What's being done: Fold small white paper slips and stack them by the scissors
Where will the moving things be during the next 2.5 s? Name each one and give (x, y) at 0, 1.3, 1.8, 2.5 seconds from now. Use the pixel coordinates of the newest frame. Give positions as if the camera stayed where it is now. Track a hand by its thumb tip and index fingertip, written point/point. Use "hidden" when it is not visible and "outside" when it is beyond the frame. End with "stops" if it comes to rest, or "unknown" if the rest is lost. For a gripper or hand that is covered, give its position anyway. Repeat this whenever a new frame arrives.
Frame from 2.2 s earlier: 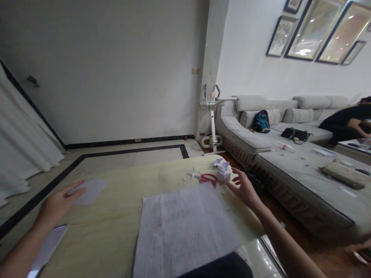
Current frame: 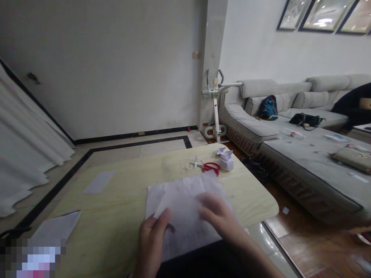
small white paper slip: (181, 210) (187, 225) (187, 229) (188, 233)
left hand: (171, 209)/(173, 229) (182, 210)/(182, 222) (179, 215)/(185, 216) (185, 217)/(184, 228)
right hand: (195, 207)/(194, 205) (193, 226)/(188, 200) (191, 212)/(194, 208) (190, 214)/(194, 220)

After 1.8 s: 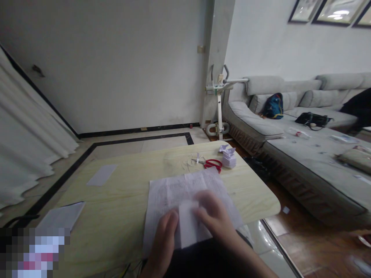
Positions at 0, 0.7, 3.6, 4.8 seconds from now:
small white paper slip: (188, 223) (189, 228) (194, 220) (192, 231)
left hand: (181, 209)/(187, 211) (186, 211)/(186, 222) (171, 205)/(173, 198) (188, 213)/(186, 225)
right hand: (193, 207)/(195, 203) (192, 209)/(196, 215) (197, 202)/(201, 211) (192, 210)/(197, 218)

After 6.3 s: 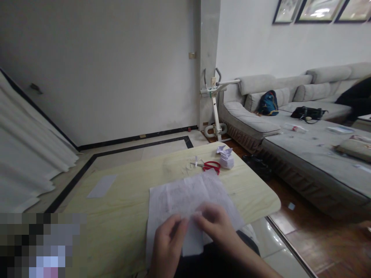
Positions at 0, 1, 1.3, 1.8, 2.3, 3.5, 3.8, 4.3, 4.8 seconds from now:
small white paper slip: (192, 235) (196, 229) (195, 226) stops
stack of white paper slips: (55, 235) (55, 235) (55, 235) (49, 240) outside (24, 211) (71, 208) (72, 206) (82, 207)
left hand: (187, 219)/(188, 229) (51, 230)/(39, 245) (51, 236)/(44, 249) (54, 238)/(46, 251) outside (32, 207)/(23, 206) (80, 203)/(80, 202) (75, 204)/(74, 204) (85, 205)/(85, 201)

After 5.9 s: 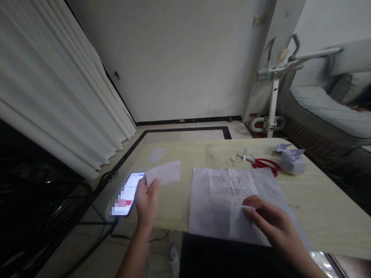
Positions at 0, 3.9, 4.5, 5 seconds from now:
small white paper slip: (241, 222) (245, 221) (249, 218) (251, 221)
stack of white paper slips: (163, 174) (136, 181) stops
right hand: (245, 206)/(245, 215) (246, 203)/(250, 214) (253, 201)/(255, 211) (256, 205)/(261, 217)

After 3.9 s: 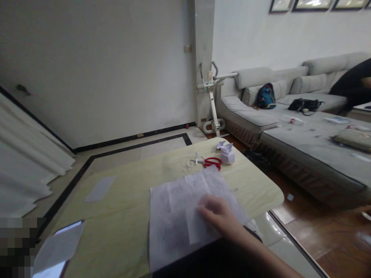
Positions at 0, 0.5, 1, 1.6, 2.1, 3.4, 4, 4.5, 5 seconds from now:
small white paper slip: (197, 225) (199, 221) (199, 224) (196, 231) (197, 234) (195, 232) (190, 230) (193, 226) (195, 223)
right hand: (195, 207)/(201, 215) (200, 203)/(204, 210) (201, 207)/(206, 216) (199, 213)/(204, 223) (198, 214)/(203, 223) (196, 212)/(205, 227) (193, 211)/(198, 222) (195, 210)/(198, 219) (197, 207)/(199, 213)

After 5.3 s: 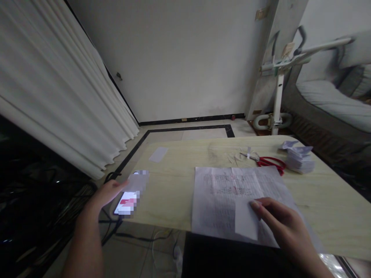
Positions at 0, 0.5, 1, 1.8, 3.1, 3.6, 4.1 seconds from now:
small white paper slip: (247, 219) (249, 218) (248, 223) (247, 226) (246, 223) (243, 216) (244, 209)
stack of white paper slips: (136, 183) (139, 182) (144, 180) stops
left hand: (129, 181)/(122, 189) (147, 185)/(136, 176) (241, 208)/(237, 218) (240, 209)/(234, 224) (239, 207)/(233, 221) (236, 207)/(236, 214) (235, 206)/(233, 197)
right hand: (252, 204)/(252, 213) (253, 203)/(253, 213) (255, 206)/(259, 221) (250, 206)/(252, 218) (254, 209)/(267, 231) (251, 207)/(259, 225) (253, 207)/(257, 225)

